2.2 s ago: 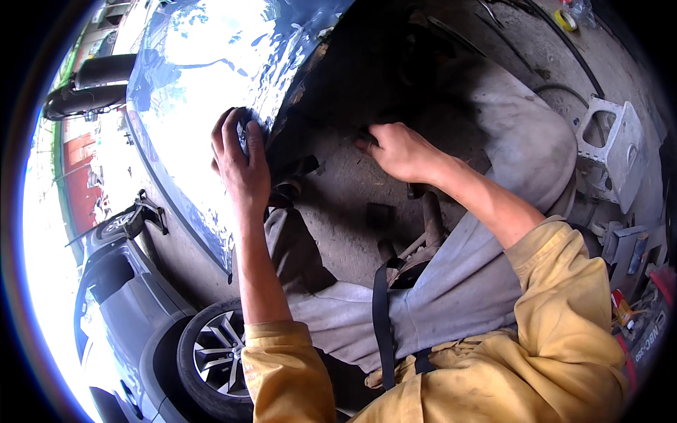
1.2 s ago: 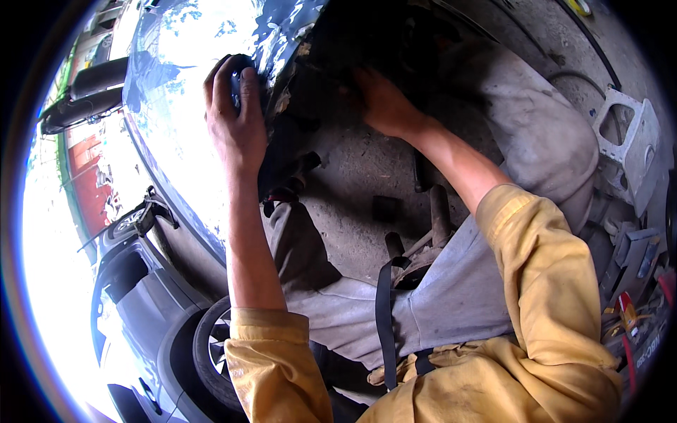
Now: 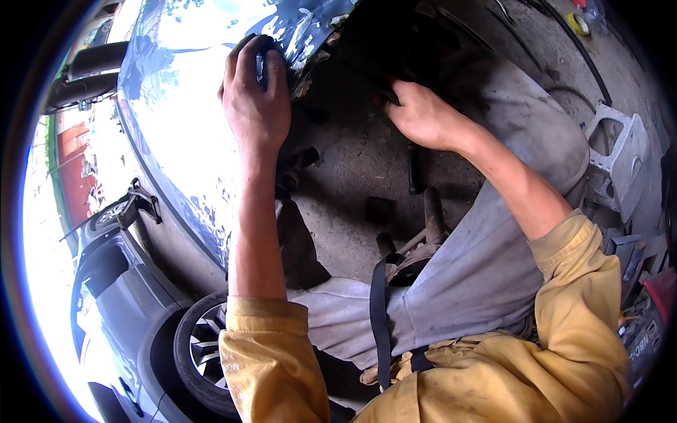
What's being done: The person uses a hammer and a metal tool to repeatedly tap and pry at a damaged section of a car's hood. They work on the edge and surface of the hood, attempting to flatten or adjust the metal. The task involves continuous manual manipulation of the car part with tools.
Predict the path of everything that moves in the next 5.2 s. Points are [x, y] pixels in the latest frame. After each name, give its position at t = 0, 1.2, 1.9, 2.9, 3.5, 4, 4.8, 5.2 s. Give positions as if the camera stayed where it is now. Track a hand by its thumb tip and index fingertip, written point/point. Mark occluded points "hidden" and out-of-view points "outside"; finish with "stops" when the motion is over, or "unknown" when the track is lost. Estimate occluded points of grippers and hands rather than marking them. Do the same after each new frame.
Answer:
metal pliers: [381, 89] [391, 57] [373, 94] [385, 90] [403, 87] [373, 120] [391, 160] [386, 144]
left hand: [275, 53]/[263, 38] [273, 49]/[265, 36] [281, 51]/[268, 34] [274, 51]/[262, 33] [268, 53]/[262, 40] [272, 57]/[264, 41] [265, 60]/[257, 42] [261, 60]/[250, 42]
right hand: [378, 98]/[388, 99] [373, 79]/[405, 87] [356, 96]/[355, 86] [381, 96]/[380, 78] [404, 94]/[405, 88] [355, 122]/[366, 130] [397, 168]/[399, 168] [398, 154]/[398, 153]

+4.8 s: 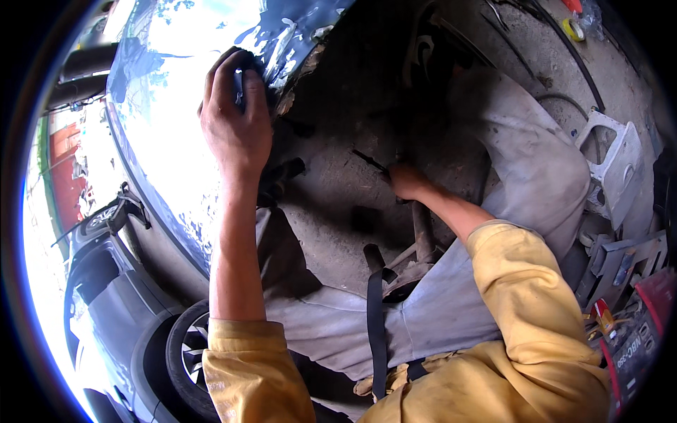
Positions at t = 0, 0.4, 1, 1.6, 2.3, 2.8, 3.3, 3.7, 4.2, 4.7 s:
dark metal dolly block: [243, 76] [240, 72] [247, 69] [227, 87] [215, 93] [215, 94] [214, 96] [209, 96] [214, 93] [223, 80]
metal pliers: [381, 168] [375, 153] [388, 195] hidden hidden hidden hidden hidden hidden hidden
body hammer with black grip: [393, 183] [393, 183] [406, 156] [464, 189] [428, 182] [457, 188] [460, 172] [483, 153] [462, 171] [503, 160]
left hand: [251, 70]/[244, 51] [247, 70]/[237, 51] [248, 73]/[242, 49] [224, 84]/[223, 60] [213, 96]/[214, 73] [212, 98]/[215, 74] [212, 97]/[216, 76] [209, 100]/[210, 78] [216, 95]/[216, 72] [224, 81]/[223, 55]
right hand: [387, 177]/[389, 177] [388, 164]/[388, 163] [397, 163]/[402, 155] [387, 146]/[377, 165] [356, 156]/[356, 186] [363, 172]/[363, 208] [363, 154]/[361, 182] [369, 122]/[368, 160] [358, 149]/[361, 180] [380, 136]/[380, 167]

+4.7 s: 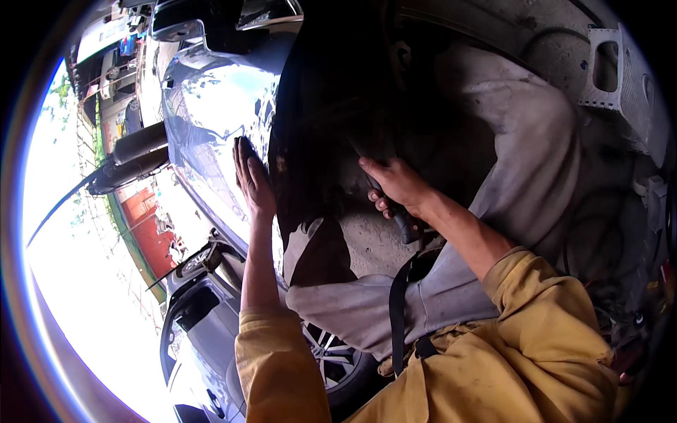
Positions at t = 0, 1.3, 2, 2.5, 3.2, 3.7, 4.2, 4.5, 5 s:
dark metal dolly block: [250, 155] [241, 132] [247, 137] [244, 140] [245, 137] [245, 142] [242, 139] [241, 143] hidden
body hammer with black grip: [370, 171] [338, 201] [403, 198] [404, 204] [359, 220] [385, 189] [396, 188] [351, 211] [380, 202]
left hand: [250, 157]/[243, 138] [256, 155]/[239, 134] [262, 146]/[238, 131] [251, 147]/[236, 132] [235, 143]/[239, 129] [232, 147]/[238, 128] [235, 142]/[236, 127] [233, 146]/[235, 130] [247, 192]/[240, 169]
right hand: [362, 159]/[372, 181] [340, 211]/[351, 218] [391, 189]/[395, 190] [403, 194]/[403, 198] [357, 245]/[362, 246] [374, 200]/[380, 203] [383, 177]/[388, 181] [350, 232]/[353, 230] [373, 216]/[376, 210]

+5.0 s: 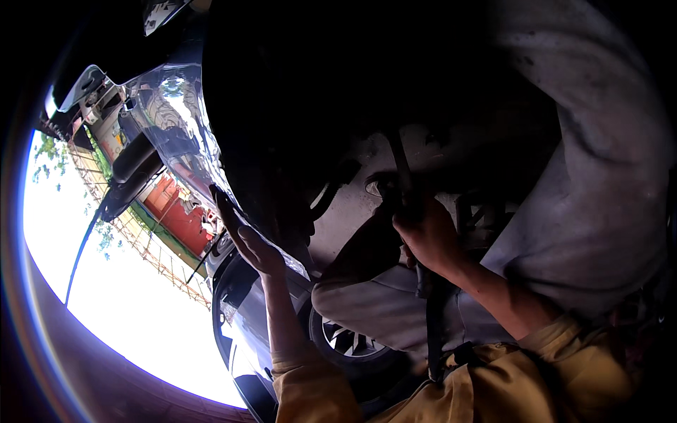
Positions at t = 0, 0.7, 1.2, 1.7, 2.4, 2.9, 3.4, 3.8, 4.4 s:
body hammer with black grip: [406, 196] hidden hidden [327, 220] hidden hidden [400, 202] [367, 221] [404, 207]
left hand: [237, 228]/[222, 194] [250, 262]/[246, 238] [250, 254]/[244, 230] [237, 226]/[225, 203] [214, 188]/[197, 160] [211, 183]/[196, 154] [206, 181]/[201, 149] [216, 163]/[205, 134] [240, 128]/[213, 108]
right hand: [399, 218]/[403, 205] [396, 196]/[401, 188] [395, 189]/[401, 193] [334, 256]/[347, 267] [385, 206]/[393, 222] [411, 189]/[409, 202] [386, 231]/[396, 235] [371, 243]/[381, 243] [398, 215]/[413, 214]

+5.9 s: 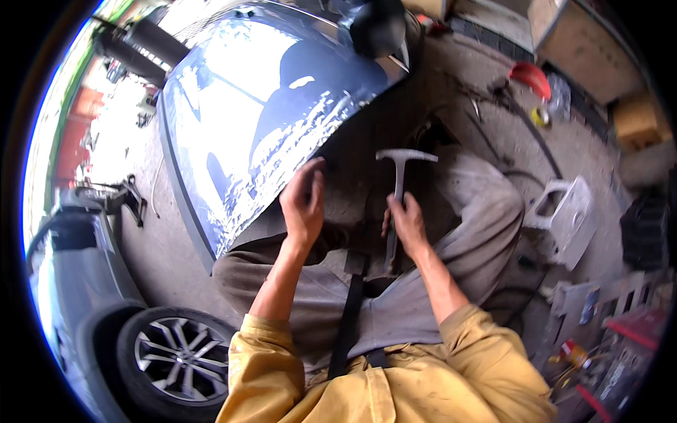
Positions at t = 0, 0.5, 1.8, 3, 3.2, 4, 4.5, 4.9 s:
dark metal dolly block: [314, 180] [310, 104] [307, 99] hidden hidden hidden hidden hidden
metal pliers: hidden hidden hidden hidden hidden [339, 238] [352, 185] [343, 153]
body hammer with black grip: [399, 199] [352, 208] [375, 198] hidden hidden hidden hidden hidden
left hand: [314, 175]/[313, 163] [310, 104]/[311, 91] [307, 98]/[309, 84] [350, 239]/[349, 234] [363, 229]/[357, 216] [327, 242]/[333, 233] [348, 185]/[344, 180] [350, 145]/[359, 156]
right hand: [388, 197]/[387, 206] [356, 184]/[350, 193] [385, 179]/[377, 187] [387, 235]/[391, 234] [393, 236]/[397, 233] [339, 244]/[335, 229] [352, 193]/[357, 203] [354, 175]/[351, 177]

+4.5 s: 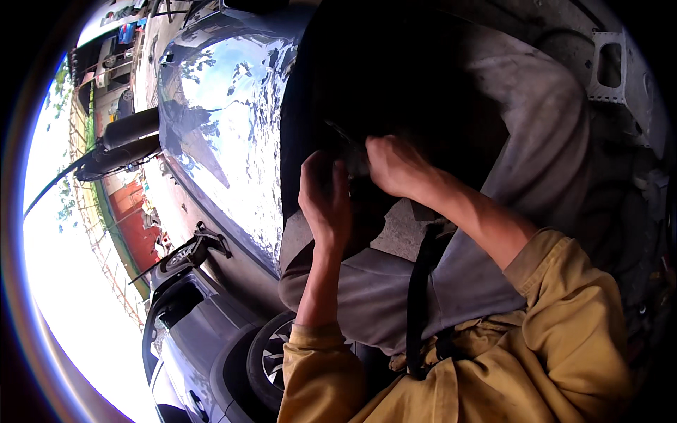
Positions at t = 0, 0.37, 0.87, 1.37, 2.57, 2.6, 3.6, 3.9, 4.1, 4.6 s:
metal pliers: [358, 146] [319, 125] [338, 132] [335, 149] [334, 142] [335, 142] [303, 158] [307, 155] [336, 170] [335, 173]
left hand: [340, 161]/[334, 156] [310, 120]/[331, 122] [317, 121]/[331, 128] [313, 132]/[332, 125] [298, 145]/[314, 134] [297, 146]/[313, 134] [274, 152]/[301, 149] [286, 156]/[311, 153] [307, 168]/[319, 164] [289, 185]/[259, 166]
right hand: [362, 156]/[375, 161] [345, 141]/[347, 142] [349, 135]/[360, 138] [348, 159]/[351, 160] [318, 151]/[320, 171] [316, 151]/[317, 171] [295, 154]/[289, 194] [309, 153]/[301, 189] [336, 164]/[337, 194] [335, 183]/[358, 192]

